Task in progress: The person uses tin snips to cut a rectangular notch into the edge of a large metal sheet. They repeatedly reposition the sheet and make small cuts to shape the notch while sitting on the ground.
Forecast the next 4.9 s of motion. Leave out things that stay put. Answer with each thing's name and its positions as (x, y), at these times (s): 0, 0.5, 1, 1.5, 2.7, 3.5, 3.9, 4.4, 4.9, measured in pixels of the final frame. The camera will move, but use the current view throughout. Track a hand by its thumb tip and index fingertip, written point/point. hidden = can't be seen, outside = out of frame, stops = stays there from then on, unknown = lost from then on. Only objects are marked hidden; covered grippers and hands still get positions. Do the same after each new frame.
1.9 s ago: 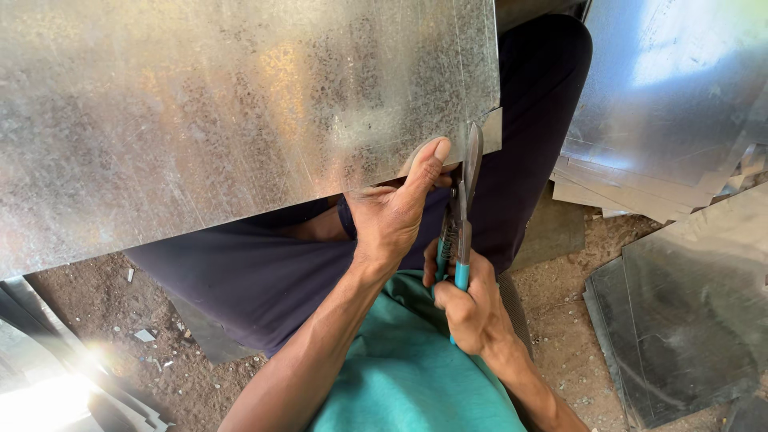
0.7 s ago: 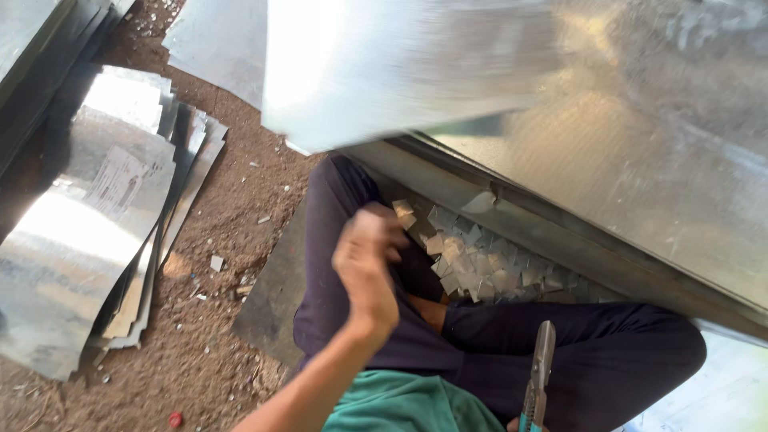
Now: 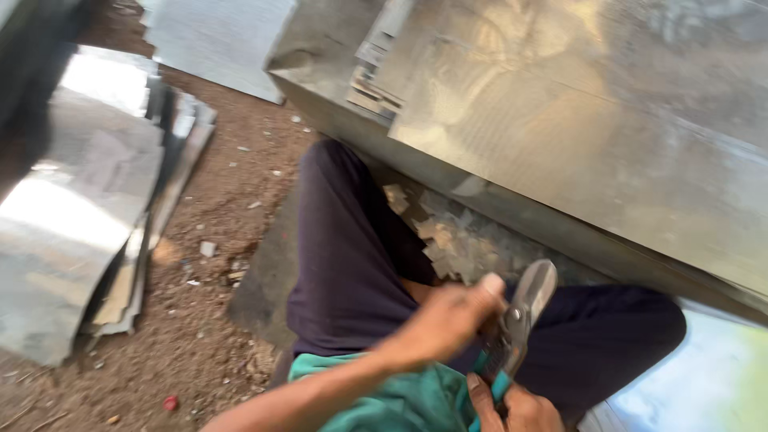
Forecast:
tin snips with teal handles: (512, 336) (529, 414) (514, 379) (527, 347) (470, 300) (532, 376) (521, 360) (531, 371) (552, 414)
large galvanized metal sheet: (600, 120) (600, 120) (600, 120) (600, 120) (511, 149) (493, 178) (529, 185) (505, 164) (537, 159)
left hand: (495, 279)/(497, 309) (515, 398)/(526, 421) (513, 355)/(530, 382) (456, 177)/(457, 192) (441, 228)/(449, 228) (519, 293)/(521, 289) (533, 297)/(532, 281) (549, 270)/(542, 277) (409, 171)/(416, 175)
right hand: (494, 401)/(493, 385) (520, 403)/(519, 391) (493, 406)/(488, 394) (513, 386)/(500, 371) (453, 362)/(447, 344) (475, 417)/(478, 376) (487, 401)/(486, 368) (512, 420)/(516, 412) (499, 431)/(496, 423)

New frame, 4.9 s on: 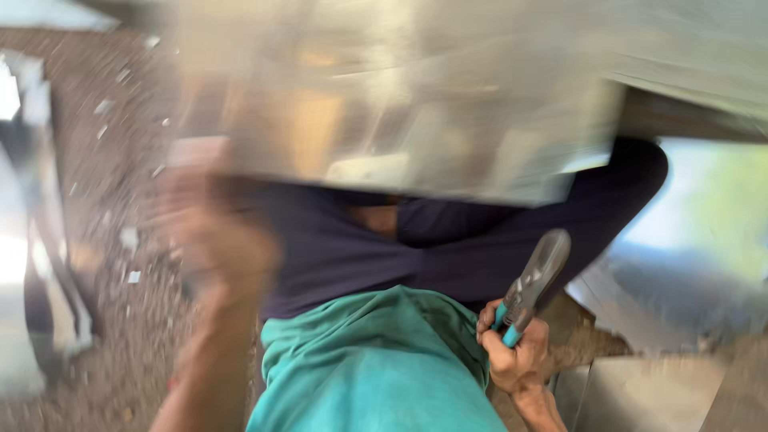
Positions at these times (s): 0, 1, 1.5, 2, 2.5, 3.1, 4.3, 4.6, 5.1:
tin snips with teal handles: (529, 292) (415, 242) (495, 267) (493, 239) (511, 259) (507, 252) (413, 226) (445, 235) (486, 221)
large galvanized metal sheet: (396, 90) (418, 81) (335, 43) (385, 59) (358, 47) (292, 68) (395, 80) (398, 61) (376, 65)
left hand: (244, 121)/(263, 118) (342, 159)/(350, 159) (439, 152)/(433, 162) (491, 180)/(491, 165) (527, 150)/(515, 157) (179, 92)/(180, 85) (325, 105)/(331, 135) (341, 95)/(351, 146) (479, 151)/(477, 140)
right hand: (485, 329)/(480, 319) (406, 310)/(400, 303) (459, 333)/(453, 290) (462, 302)/(455, 272) (498, 309)/(495, 303) (487, 313)/(480, 307) (415, 289)/(412, 289) (461, 305)/(446, 287) (455, 291)/(443, 247)

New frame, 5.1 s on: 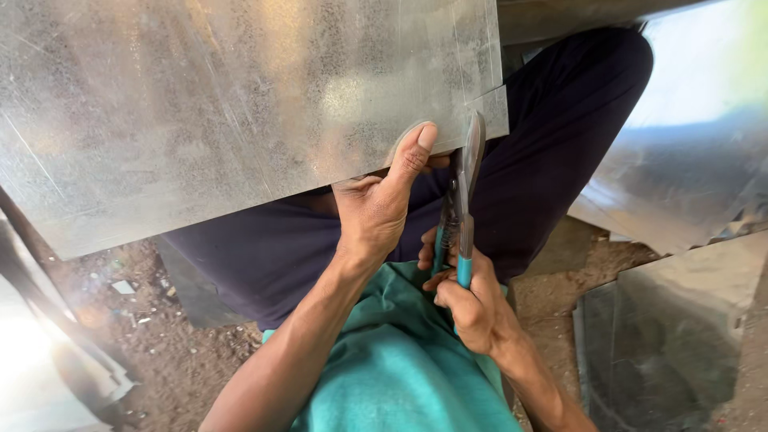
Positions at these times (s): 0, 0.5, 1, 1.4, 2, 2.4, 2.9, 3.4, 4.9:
tin snips with teal handles: (462, 206) (486, 201) (473, 231) (412, 238) (391, 225) (412, 234) (487, 223) (497, 213) (464, 222)
large galvanized metal sheet: (252, 102) (246, 90) (256, 115) (366, 65) (303, 84) (342, 76) (307, 98) (315, 91) outside
left hand: (425, 141)/(423, 127) (414, 108)/(407, 114) (177, 190)/(199, 165) (300, 198)/(305, 186) (294, 196)/(301, 186) (217, 108)/(264, 150) (469, 155)/(465, 140) (477, 144)/(473, 136) (220, 162)/(218, 150)
right hand: (444, 290)/(425, 244) (500, 258)/(507, 247) (495, 280)/(500, 276) (433, 323)/(407, 280) (407, 297)/(398, 279) (441, 307)/(430, 288) (465, 298)/(449, 255) (477, 280)/(470, 268) (462, 283)/(452, 273)

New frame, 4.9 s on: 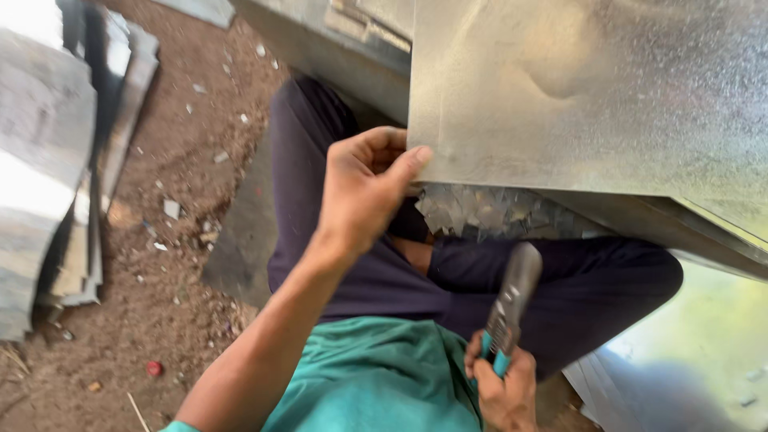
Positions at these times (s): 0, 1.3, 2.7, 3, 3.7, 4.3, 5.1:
tin snips with teal handles: (508, 312) (458, 263) (527, 338) (491, 312) (442, 263) (460, 269) (520, 301)
large galvanized metal sheet: (594, 94) (544, 113) (438, 106) (450, 107) (529, 136) (543, 150) (489, 121)
left hand: (431, 157)/(424, 147) (422, 101)/(419, 141) (540, 243)/(520, 239) (331, 96)/(348, 97) (416, 189)/(419, 184) (450, 101)/(438, 142) (543, 245)/(542, 241)
right hand: (480, 361)/(471, 348) (452, 334)/(449, 331) (493, 365)/(492, 356) (482, 358)/(477, 357) (421, 329)/(415, 286) (445, 333)/(441, 323) (481, 348)/(480, 313)

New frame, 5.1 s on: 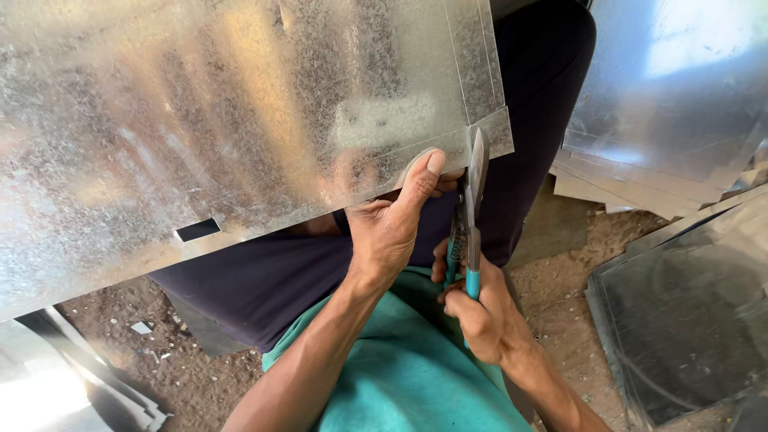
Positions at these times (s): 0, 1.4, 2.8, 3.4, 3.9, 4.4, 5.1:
tin snips with teal handles: (468, 222) (424, 246) (429, 222) (431, 215) (462, 229) (455, 213) (351, 230)
large galvanized metal sheet: (246, 120) (326, 68) (156, 129) (196, 139) (155, 156) (176, 165) (258, 95)
left hand: (433, 170)/(436, 158) (266, 212)/(276, 201) (306, 163)/(322, 204) (375, 168)/(378, 152) (388, 153)/(384, 136) outside/(1, 250) (237, 220)/(250, 201)
right hand: (456, 301)/(441, 261) (434, 328)/(418, 293) (428, 303)/(405, 262) (428, 292)/(414, 268) (462, 274)/(463, 269) (455, 284)/(452, 272) (371, 311)/(356, 269)

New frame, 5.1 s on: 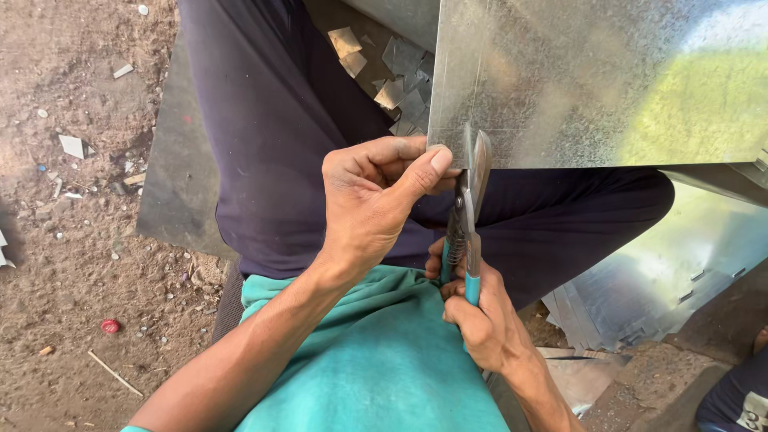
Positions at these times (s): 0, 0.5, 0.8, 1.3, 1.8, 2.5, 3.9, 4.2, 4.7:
tin snips with teal handles: (466, 224) (473, 231) (516, 262) (524, 249) (537, 240) (516, 253) (421, 201) (409, 185) (430, 188)
large galvanized metal sheet: (600, 82) (604, 96) (579, 69) (479, 56) (486, 48) outside hidden hidden hidden
left hand: (437, 156)/(446, 146) (463, 85)/(453, 119) (522, 91)/(516, 124) (572, 187)/(566, 175) (580, 179)/(574, 174) (642, 220)/(607, 184) (359, 107)/(370, 102) (356, 93)/(366, 89) outside/(375, 22)
right hand: (453, 307)/(435, 259) (461, 297)/(456, 295) (499, 329)/(482, 283) (485, 301)/(481, 256) (498, 284)/(488, 269) (479, 251)/(479, 248) (413, 289)/(391, 239) (400, 271)/(382, 219) (422, 262)/(419, 257)

